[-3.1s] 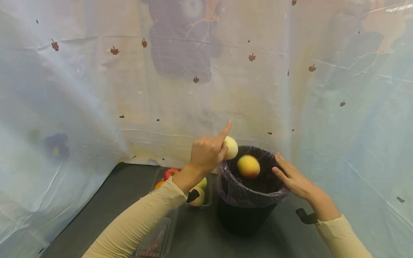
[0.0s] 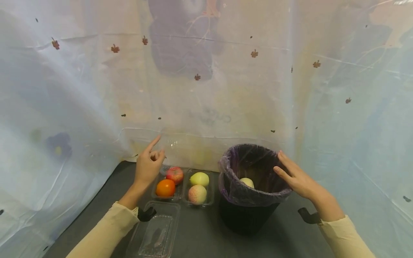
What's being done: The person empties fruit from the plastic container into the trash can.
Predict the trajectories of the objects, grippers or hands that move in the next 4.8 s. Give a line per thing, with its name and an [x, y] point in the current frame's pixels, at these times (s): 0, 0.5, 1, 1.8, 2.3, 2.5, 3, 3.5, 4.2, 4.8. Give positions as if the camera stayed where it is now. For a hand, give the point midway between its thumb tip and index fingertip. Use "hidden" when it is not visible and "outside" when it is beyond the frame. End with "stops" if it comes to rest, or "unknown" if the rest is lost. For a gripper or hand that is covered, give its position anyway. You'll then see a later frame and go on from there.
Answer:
small clear plastic container: [174, 149] [168, 156] [155, 165] [142, 171] [136, 175] [135, 177] [135, 179] stops
left hand: [159, 144] [152, 149] [141, 154] [125, 158] [119, 165] [118, 167] [121, 170] [118, 172] [114, 172] [128, 167]

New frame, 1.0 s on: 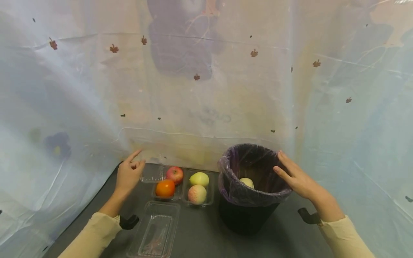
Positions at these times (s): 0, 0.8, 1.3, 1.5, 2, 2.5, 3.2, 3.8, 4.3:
small clear plastic container: [155, 165] [141, 171] [136, 175] [135, 177] [134, 179] [132, 180] [131, 178] [131, 179] [127, 177]
left hand: [140, 154] [124, 158] [119, 166] [117, 167] [120, 170] [118, 172] [114, 172] [128, 167] [145, 172]

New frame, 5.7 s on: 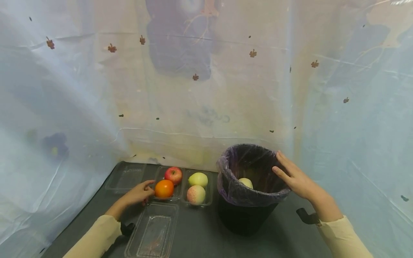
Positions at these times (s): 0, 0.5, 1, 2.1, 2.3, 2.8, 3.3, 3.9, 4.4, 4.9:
small clear plastic container: [167, 184] [167, 185] [168, 184] [163, 174] [162, 173] [162, 167] [164, 161] [168, 157] [176, 156] [184, 153]
red apple: [173, 176] [173, 176] [173, 176] [166, 165] [166, 164] [166, 158] [167, 152] [172, 147] [179, 146] [188, 143]
orange: [164, 188] [164, 188] [164, 188] [159, 179] [159, 177] [158, 172] [160, 167] [164, 162] [171, 161] [181, 159]
left hand: [151, 188] [152, 187] [153, 183] [146, 174] [145, 172] [145, 166] [146, 160] [150, 156] [157, 154] [165, 151]

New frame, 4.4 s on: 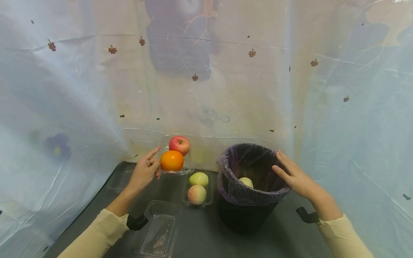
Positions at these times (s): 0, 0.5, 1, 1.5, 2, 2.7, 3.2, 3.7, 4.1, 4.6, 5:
small clear plastic container: [176, 156] [185, 153] [192, 150] [198, 146] [203, 140] [208, 138] [209, 136] [213, 136] [213, 134] [216, 133] [218, 133]
red apple: [179, 146] [188, 143] [196, 140] [201, 136] [205, 130] [210, 127] [211, 125] [213, 125] [215, 124] [217, 122] [219, 122]
orange: [172, 161] [181, 159] [189, 156] [195, 151] [200, 146] [205, 144] [208, 142] [213, 143] [215, 142] [217, 142] [219, 142]
left hand: [157, 154] [166, 151] [173, 147] [180, 141] [185, 136] [191, 134] [195, 132] [200, 133] [205, 133] [209, 133] [212, 133]

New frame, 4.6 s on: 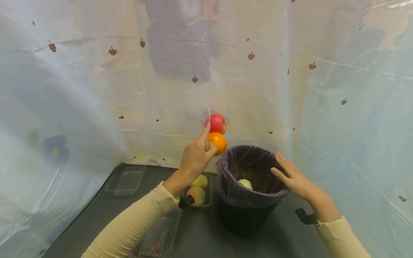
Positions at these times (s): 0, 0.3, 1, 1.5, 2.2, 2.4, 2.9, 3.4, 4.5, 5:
small clear plastic container: [216, 135] [217, 135] [222, 134] [226, 134] [228, 136] [228, 137] [225, 138] [215, 140] [190, 158] [174, 168]
red apple: [216, 124] [218, 124] [224, 123] [228, 124] [230, 143] [235, 155] hidden hidden hidden hidden
orange: [217, 143] [219, 143] [223, 144] [226, 146] [241, 167] hidden hidden hidden hidden hidden
left hand: [208, 134] [212, 135] [216, 137] [219, 139] [221, 142] [221, 143] [219, 143] [203, 140] [175, 150] [161, 159]

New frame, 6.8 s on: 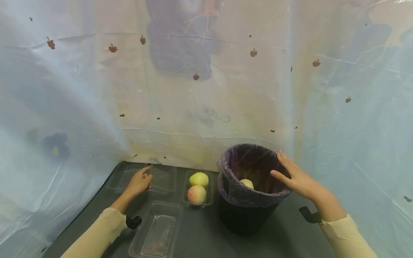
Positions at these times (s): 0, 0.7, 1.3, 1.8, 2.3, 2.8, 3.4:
left hand: [146, 172] [142, 178] [141, 178] [160, 177] [176, 183] [180, 188] [183, 191]

